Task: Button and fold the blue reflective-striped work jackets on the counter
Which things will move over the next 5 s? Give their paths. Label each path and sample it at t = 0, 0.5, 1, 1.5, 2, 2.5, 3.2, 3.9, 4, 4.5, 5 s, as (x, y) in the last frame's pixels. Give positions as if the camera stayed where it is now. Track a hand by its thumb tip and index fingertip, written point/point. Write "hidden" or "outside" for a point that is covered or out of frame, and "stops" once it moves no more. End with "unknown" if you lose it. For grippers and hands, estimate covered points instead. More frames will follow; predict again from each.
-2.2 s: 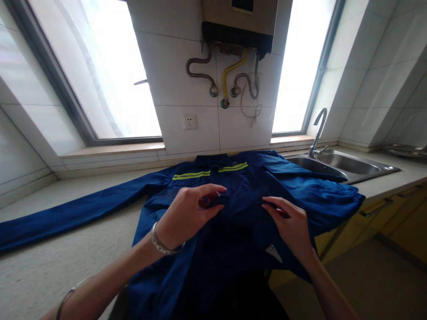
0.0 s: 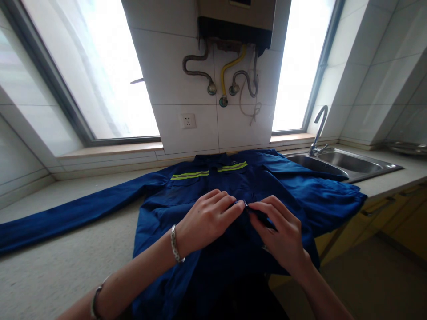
left hand: (235, 209)/(245, 207) (241, 219)/(249, 213) (239, 218)/(250, 216) (242, 221)/(250, 215) (243, 236)/(250, 235) (255, 228)/(248, 226) (251, 220)/(246, 221) (252, 224)/(248, 231) (252, 226)/(249, 233) (248, 236)/(247, 242) (252, 238)/(246, 245)
right hand: (256, 213)/(249, 209) (258, 214)/(260, 210) (260, 215)/(260, 217) (262, 216)/(258, 221) (262, 223)/(255, 232) (260, 233)/(256, 237) (273, 254)/(278, 265) (250, 244)/(248, 263) (254, 241)/(247, 260) (247, 246)/(235, 258) (253, 248)/(243, 265)

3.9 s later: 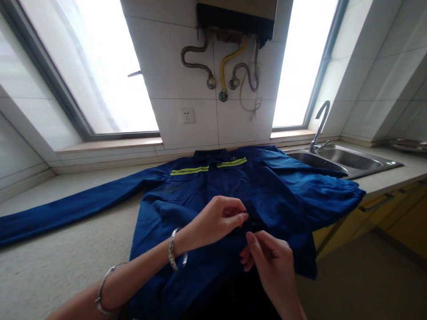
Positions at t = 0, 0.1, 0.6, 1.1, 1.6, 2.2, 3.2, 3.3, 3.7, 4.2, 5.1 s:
left hand: (249, 218)/(246, 224) (250, 219)/(246, 227) (245, 229)/(244, 235) (249, 231)/(242, 238) (251, 224)/(240, 232) (247, 232)/(235, 238) (246, 230)/(230, 240) (246, 231)/(230, 242) (248, 226)/(234, 237) (252, 227)/(225, 226) (254, 236)/(237, 244)
right hand: (247, 236)/(245, 255) (251, 233)/(244, 252) (244, 239)/(232, 250) (250, 241)/(240, 257) (243, 246)/(236, 257) (246, 236)/(244, 258) (249, 233)/(245, 258) (246, 234)/(244, 262) (244, 237)/(237, 262) (245, 232)/(231, 254) (249, 239)/(245, 262)

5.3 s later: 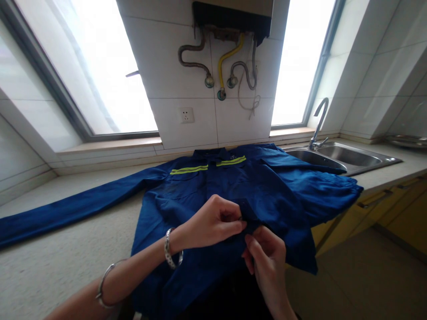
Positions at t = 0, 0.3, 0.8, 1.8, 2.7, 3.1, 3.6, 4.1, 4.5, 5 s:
left hand: (247, 229)/(233, 235) (247, 231)/(233, 236) (249, 224)/(237, 233) (248, 236)/(235, 247) (244, 244)/(234, 231) (240, 230)/(247, 221) (246, 239)/(250, 230) (251, 242)/(251, 238) (249, 220)/(240, 222) (239, 241)/(238, 236)
right hand: (246, 235)/(245, 247) (244, 236)/(244, 248) (250, 233)/(247, 245) (248, 239)/(246, 265) (250, 229)/(243, 246) (263, 222)/(251, 235) (257, 226)/(256, 240) (260, 225)/(255, 248) (248, 231)/(240, 246) (248, 213)/(251, 212)

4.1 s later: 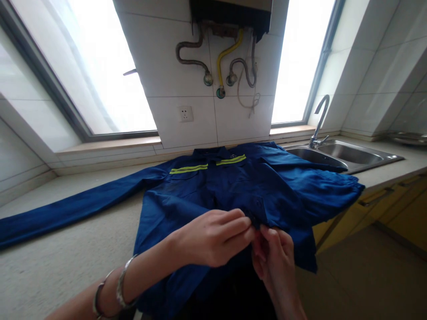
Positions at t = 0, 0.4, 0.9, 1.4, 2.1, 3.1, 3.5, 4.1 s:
left hand: (250, 243)/(250, 239) (248, 221)/(239, 222) (238, 242)/(237, 237) (232, 227)/(233, 234) (240, 212)/(241, 212) (241, 218)/(226, 229) (240, 223)/(235, 231) (241, 212)/(228, 222)
right hand: (260, 225)/(255, 248) (248, 232)/(239, 247) (247, 213)/(250, 212) (261, 201)/(262, 199) (261, 221)/(264, 222) (244, 222)/(246, 246) (240, 223)/(243, 249) (242, 222)/(239, 242)

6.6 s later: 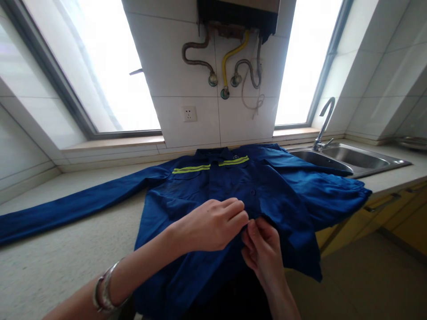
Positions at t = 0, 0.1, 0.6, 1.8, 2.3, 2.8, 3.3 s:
left hand: (243, 222)/(237, 226) (246, 226)/(242, 225) (246, 232)/(246, 224) (229, 195)/(237, 201) (227, 191)/(233, 206) (232, 188)/(228, 201) (238, 204)/(234, 209)
right hand: (250, 221)/(249, 238) (251, 221)/(249, 236) (252, 222)/(246, 235) (251, 220)/(238, 228) (254, 222)/(241, 240) (257, 219)/(236, 228) (255, 216)/(239, 231)

